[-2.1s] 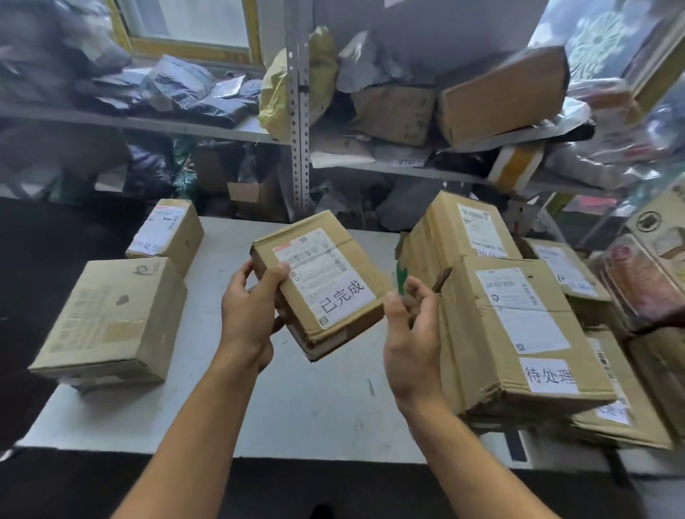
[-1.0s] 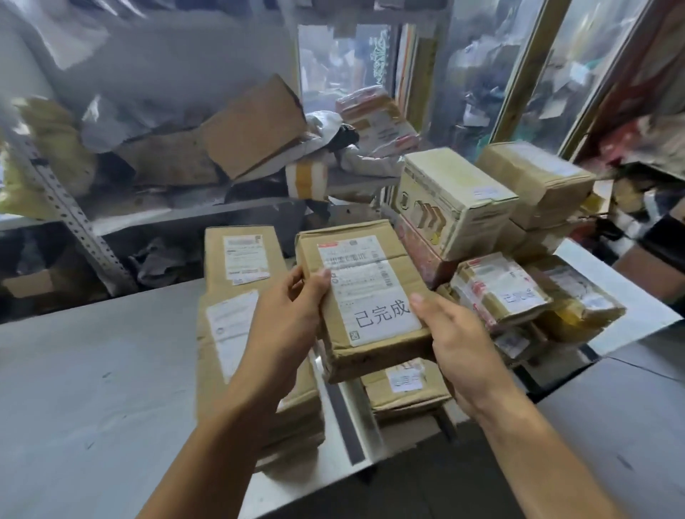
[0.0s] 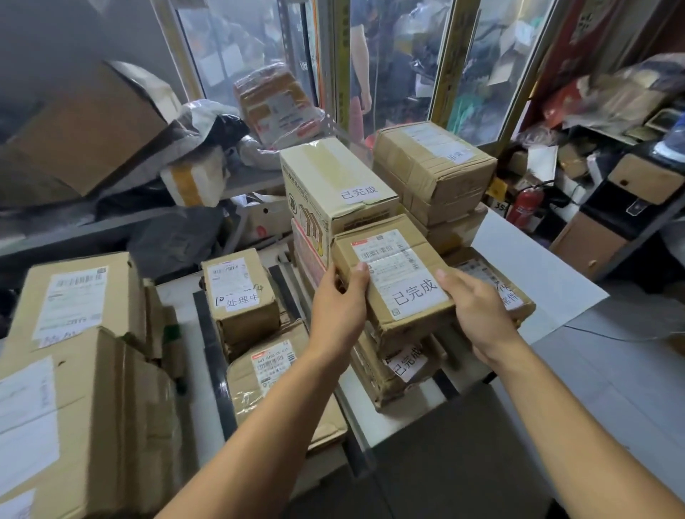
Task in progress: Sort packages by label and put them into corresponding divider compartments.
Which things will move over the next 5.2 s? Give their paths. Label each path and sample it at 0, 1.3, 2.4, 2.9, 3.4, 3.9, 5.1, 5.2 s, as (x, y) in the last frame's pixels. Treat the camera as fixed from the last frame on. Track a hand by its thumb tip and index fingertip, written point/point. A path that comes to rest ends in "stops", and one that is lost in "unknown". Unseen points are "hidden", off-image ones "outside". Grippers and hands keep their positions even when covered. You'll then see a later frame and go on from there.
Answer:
flat brown box labeled 已完成: (394, 280) (381, 276) stops
left hand: (362, 261)/(359, 254) (309, 260)/(286, 224) outside outside outside outside outside outside
right hand: (435, 271)/(417, 271) (359, 262)/(373, 221) outside outside outside outside outside outside

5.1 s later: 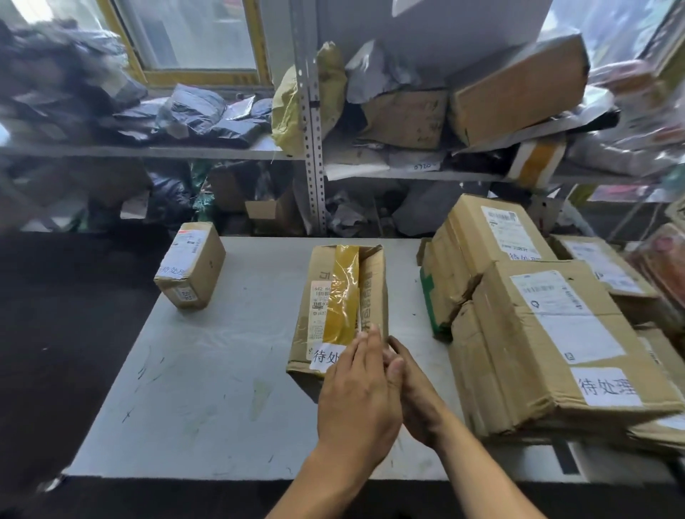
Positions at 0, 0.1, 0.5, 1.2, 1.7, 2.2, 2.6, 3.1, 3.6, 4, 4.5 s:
printed cardboard box with yellow tape: (340, 315) (343, 314) (365, 268) (481, 139) (520, 186) (507, 192) (507, 191) (513, 188) stops
left hand: (398, 355)/(377, 319) (399, 352)/(383, 319) (318, 273)/(315, 261) (485, 135)/(456, 127) (578, 148)/(530, 153) (570, 155)/(526, 157) (569, 158)/(511, 146) (577, 148)/(520, 125) (551, 143)/(495, 120) (472, 161)/(425, 135) (311, 221)/(279, 206)
right hand: (371, 343)/(367, 331) (374, 342)/(369, 330) (405, 299)/(384, 287) (590, 123)/(544, 148) (626, 169)/(593, 176) (629, 161)/(580, 184) (648, 151)/(625, 143) (646, 144)/(628, 129) (631, 133)/(626, 109) (539, 149)/(543, 115) (344, 207)/(347, 173)

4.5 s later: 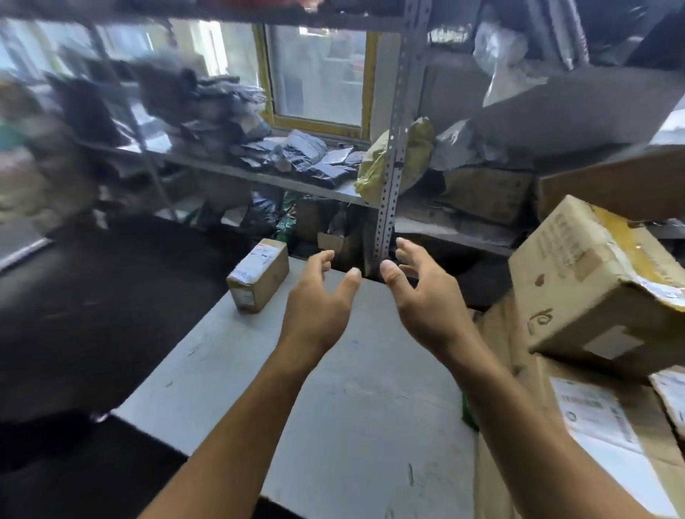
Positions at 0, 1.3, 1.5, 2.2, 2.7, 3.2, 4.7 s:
small narrow box labeled 待处理: (258, 275) (259, 270) (258, 268) (294, 314) (358, 342) (445, 373) (684, 448)
left hand: (353, 265)/(333, 246) (238, 265)/(240, 265) (244, 268)/(251, 266) (278, 327)/(280, 305) (338, 363)/(340, 323) (432, 412)/(421, 335) outside/(633, 393)
right hand: (384, 260)/(397, 232) (259, 269)/(275, 274) (250, 271)/(259, 267) (293, 329)/(307, 311) (363, 367)/(368, 338) (481, 427)/(465, 371) outside

